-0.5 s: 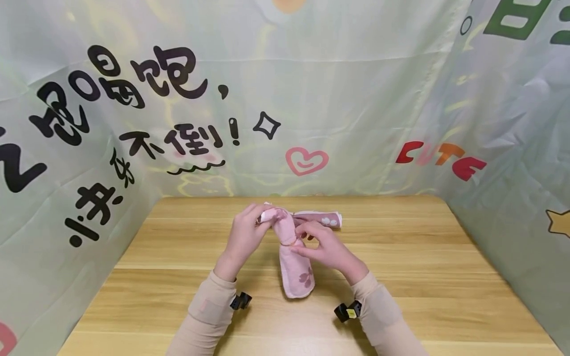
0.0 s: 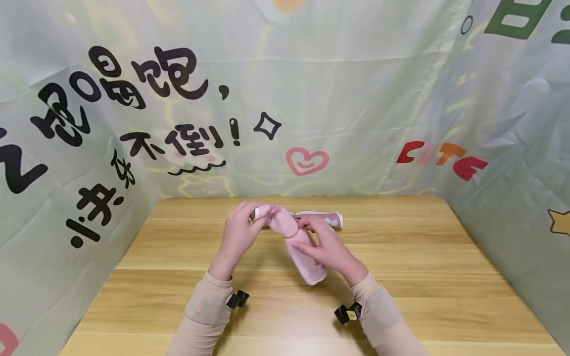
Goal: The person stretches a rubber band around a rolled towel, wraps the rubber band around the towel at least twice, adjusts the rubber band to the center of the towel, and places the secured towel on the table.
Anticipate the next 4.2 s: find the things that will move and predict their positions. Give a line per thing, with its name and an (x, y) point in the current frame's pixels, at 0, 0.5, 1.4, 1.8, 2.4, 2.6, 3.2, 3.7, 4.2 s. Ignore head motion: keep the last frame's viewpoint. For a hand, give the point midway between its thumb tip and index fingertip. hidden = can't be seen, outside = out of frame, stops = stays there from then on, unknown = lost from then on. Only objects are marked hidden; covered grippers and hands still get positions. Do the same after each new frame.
left hand: (273, 212) (272, 223) (271, 223) (269, 226) (270, 225) (271, 228) (271, 233) (267, 232) (266, 238)
right hand: (300, 238) (301, 241) (301, 245) (312, 236) (317, 245) (321, 245) (328, 236) (320, 235) (320, 239)

